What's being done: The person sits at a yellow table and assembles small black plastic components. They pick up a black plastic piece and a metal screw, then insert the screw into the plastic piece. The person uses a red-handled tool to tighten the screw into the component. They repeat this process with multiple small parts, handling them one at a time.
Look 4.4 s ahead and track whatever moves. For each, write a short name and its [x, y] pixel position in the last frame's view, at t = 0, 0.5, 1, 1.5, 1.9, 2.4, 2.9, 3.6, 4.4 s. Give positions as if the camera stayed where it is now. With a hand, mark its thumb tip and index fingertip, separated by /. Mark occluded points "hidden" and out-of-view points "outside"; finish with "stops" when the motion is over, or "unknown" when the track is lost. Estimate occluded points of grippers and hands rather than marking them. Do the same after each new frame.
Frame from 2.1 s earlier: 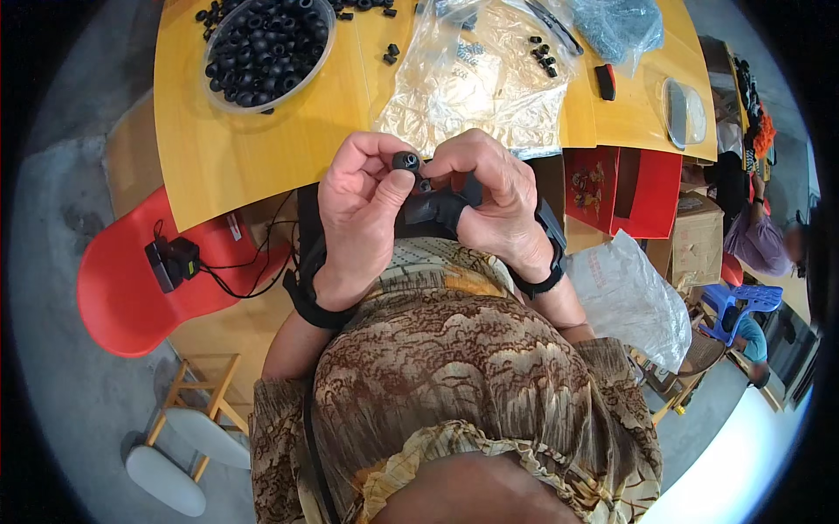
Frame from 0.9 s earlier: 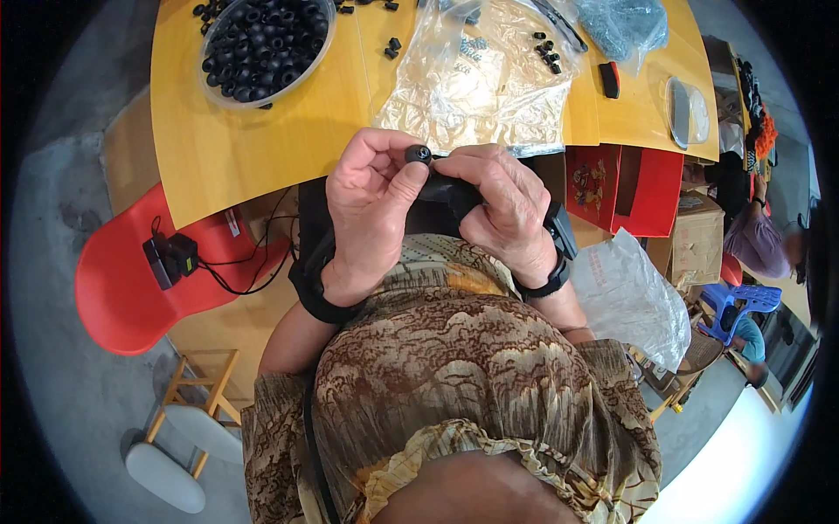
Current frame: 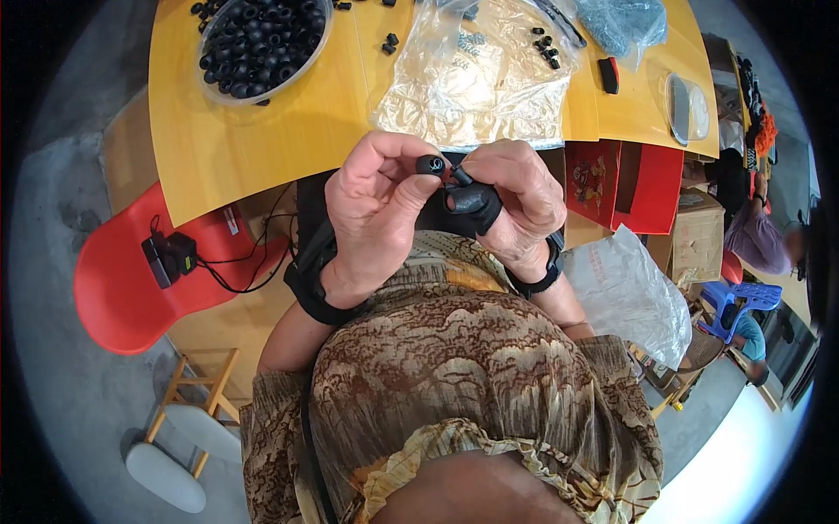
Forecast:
black round plastic shell: [430, 165] [435, 174] [438, 180] [438, 178] [444, 195] [442, 206] [443, 215] [450, 232] [450, 203]
small black plastic plunger: [460, 176] [458, 179] [454, 183] [456, 180] [460, 196] [454, 207] hidden hidden hidden
left hand: [438, 172]/[430, 150] [438, 174]/[432, 162] [434, 178]/[434, 169] [436, 177]/[439, 169] [442, 188]/[440, 185] [437, 206]/[437, 198] [436, 214]/[438, 206] [453, 225]/[452, 216] [448, 213]/[473, 184]
right hand: [447, 190]/[469, 165] [453, 192]/[467, 170] [464, 191]/[462, 177] [469, 183]/[464, 175] [473, 200]/[465, 193] [481, 208]/[467, 206] [475, 223]/[464, 216] [452, 237]/[440, 232] [444, 223]/[446, 201]

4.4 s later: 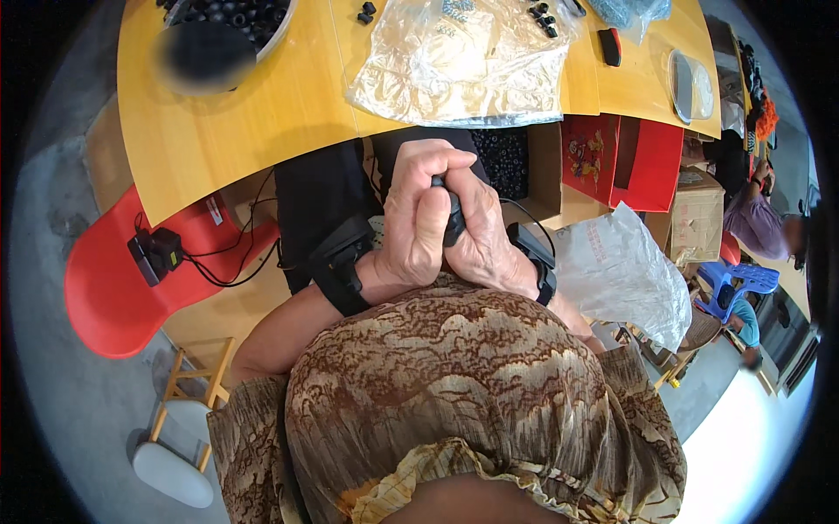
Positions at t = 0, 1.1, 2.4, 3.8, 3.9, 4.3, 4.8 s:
black round plastic shell: [438, 183] hidden [446, 210] [454, 233] [453, 237] [455, 246] [456, 254]
small black plastic plunger: hidden hidden [460, 215] [467, 231] [467, 234] hidden hidden
left hand: [435, 197]/[463, 161] [480, 188]/[471, 190] [448, 204]/[450, 195] [447, 223]/[456, 220] [451, 229]/[456, 226] [463, 243]/[457, 237] [467, 252]/[461, 244]
right hand: [432, 205]/[433, 181] [426, 231]/[423, 207] [453, 224]/[470, 213] [500, 242]/[484, 234] [500, 251]/[482, 237] [474, 245]/[473, 242] [462, 260]/[450, 253]

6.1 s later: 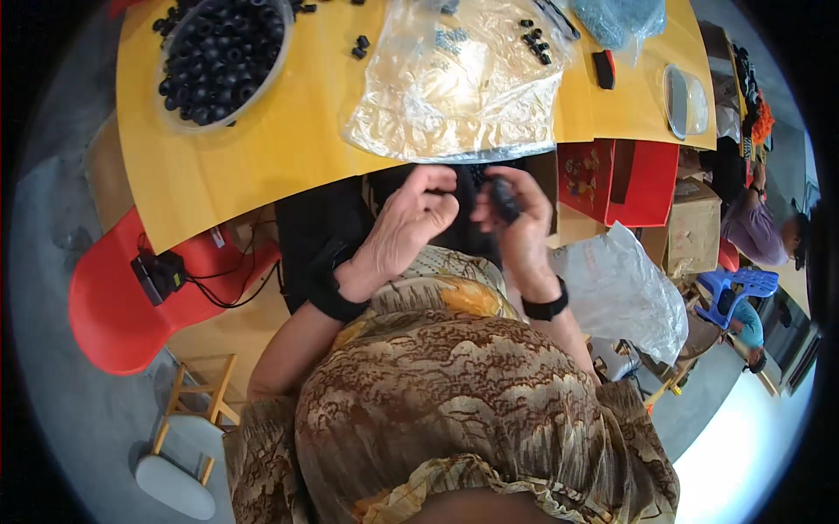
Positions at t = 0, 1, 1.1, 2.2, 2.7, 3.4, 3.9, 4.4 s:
black round plastic shell: hidden hidden hidden [274, 99] [394, 146] [417, 162] [395, 165] [390, 167]
small metal spring: hidden hidden hidden hidden [479, 104] [458, 158] [435, 160] [430, 161]
left hand: [451, 195]/[452, 180] [235, 76]/[234, 59] [236, 77]/[235, 60] [266, 112]/[271, 76] [397, 157]/[403, 128] [427, 176]/[424, 147] [423, 160]/[422, 155] [418, 157]/[421, 157]
right hand: [495, 198]/[486, 172] [538, 117]/[535, 87] [530, 117]/[524, 86] [488, 66]/[485, 44] [487, 110]/[488, 96] [458, 169]/[467, 143] [449, 171]/[457, 154] [444, 169]/[455, 154]

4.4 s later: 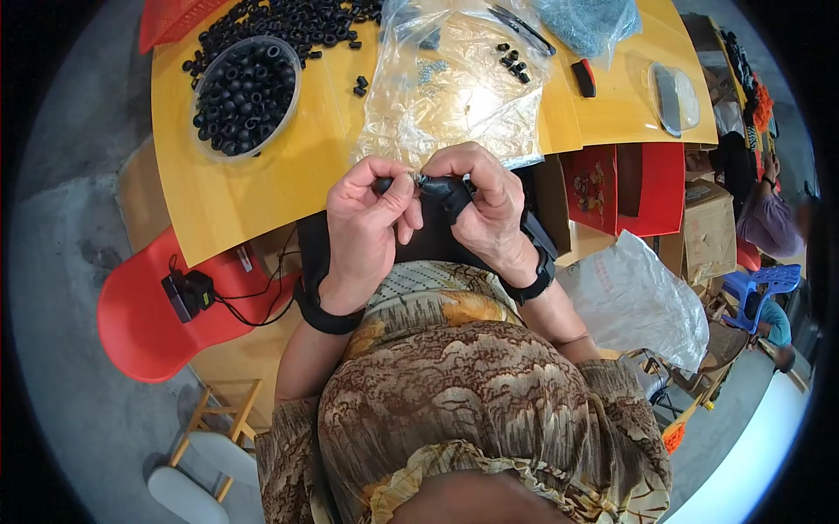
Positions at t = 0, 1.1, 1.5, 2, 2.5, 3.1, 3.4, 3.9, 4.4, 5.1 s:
black round plastic shell: [384, 186] [390, 185] [397, 196] [397, 212] [388, 202] [407, 211] [410, 211] [412, 212] [412, 209] [402, 191]
small metal spring: [418, 179] [425, 179] [455, 181] [462, 202] [449, 203] [431, 206] [427, 211] [427, 213] [419, 208] [405, 191]
left hand: [407, 176]/[410, 176] [414, 178]/[420, 179] [416, 199]/[425, 170] [400, 229]/[400, 200] [376, 203]/[406, 184] [391, 209]/[408, 199] [398, 211]/[410, 196] [414, 214]/[414, 202] [408, 211]/[413, 201] [397, 193]/[411, 182]
right hand: [434, 186]/[438, 171] [436, 187]/[429, 169] [457, 196]/[454, 173] [456, 223]/[455, 194] [443, 221]/[444, 196] [437, 218]/[432, 198] [428, 225]/[427, 204] [454, 218]/[426, 200] [453, 218]/[426, 192] [548, 90]/[547, 72]

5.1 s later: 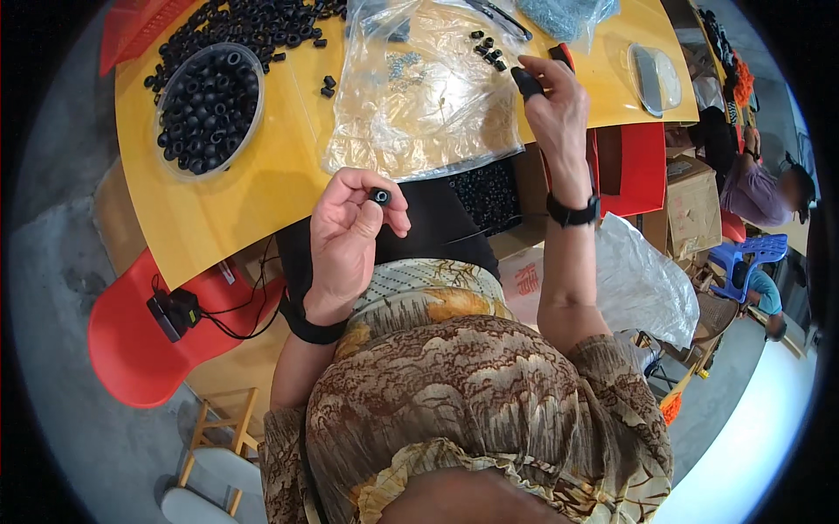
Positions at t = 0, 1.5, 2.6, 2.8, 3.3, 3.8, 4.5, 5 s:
black round plastic shell: [379, 196] [397, 245] [404, 253] [411, 254] [409, 254] [408, 252] [413, 256] [419, 266]
small metal spring: [381, 196] [404, 244] hidden hidden hidden hidden hidden hidden
small black plastic plunger: hidden [424, 245] [421, 254] [423, 255] [425, 254] [429, 257] [428, 257] [432, 267]
left hand: [374, 201]/[387, 186] [402, 248]/[400, 236] [401, 262]/[398, 247] [404, 259]/[407, 246] [409, 256]/[407, 250] [411, 253]/[406, 249] [410, 254]/[407, 254] [415, 265]/[413, 263]
right hand: [526, 77]/[524, 59] [435, 247]/[432, 240] [460, 257]/[437, 246] [460, 254]/[435, 245] [470, 264]/[436, 249] [442, 259]/[440, 250] [449, 261]/[440, 252] [466, 269]/[442, 264]

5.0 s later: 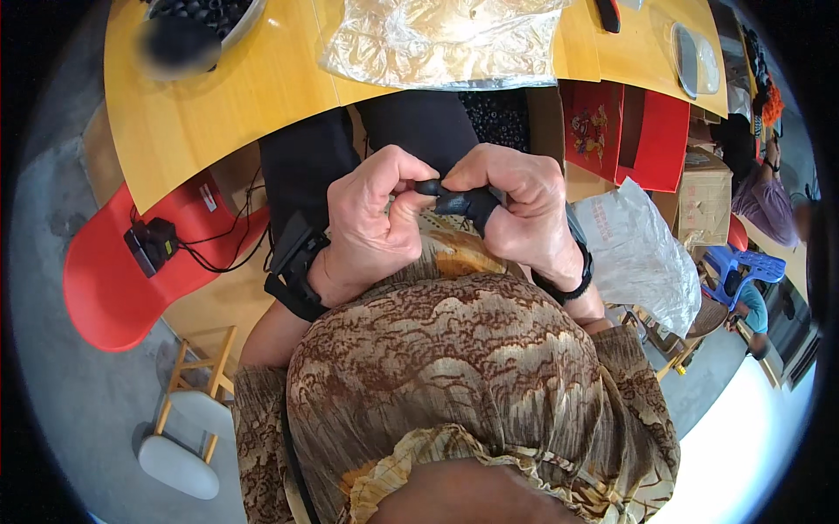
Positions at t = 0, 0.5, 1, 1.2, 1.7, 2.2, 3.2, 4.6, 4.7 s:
black round plastic shell: [427, 187] [428, 185] [428, 190] [432, 195] [438, 211] [436, 209] hidden [439, 197] [440, 199]
small black plastic plunger: [443, 190] [444, 187] hidden hidden hidden hidden hidden [454, 204] [455, 206]
left hand: [423, 188]/[421, 182] [421, 183]/[423, 177] [422, 190]/[423, 184] [439, 192]/[434, 189] [454, 213]/[441, 200] [449, 209]/[444, 198] [452, 161]/[446, 137] [447, 202]/[445, 186] [446, 203]/[444, 186]
right hand: [483, 199]/[458, 187] [487, 204]/[461, 185] [471, 192]/[455, 189] [465, 204]/[452, 196] [449, 221]/[433, 212] [453, 218]/[437, 222] [423, 172]/[414, 153] [457, 212]/[464, 194] [460, 212]/[464, 199]

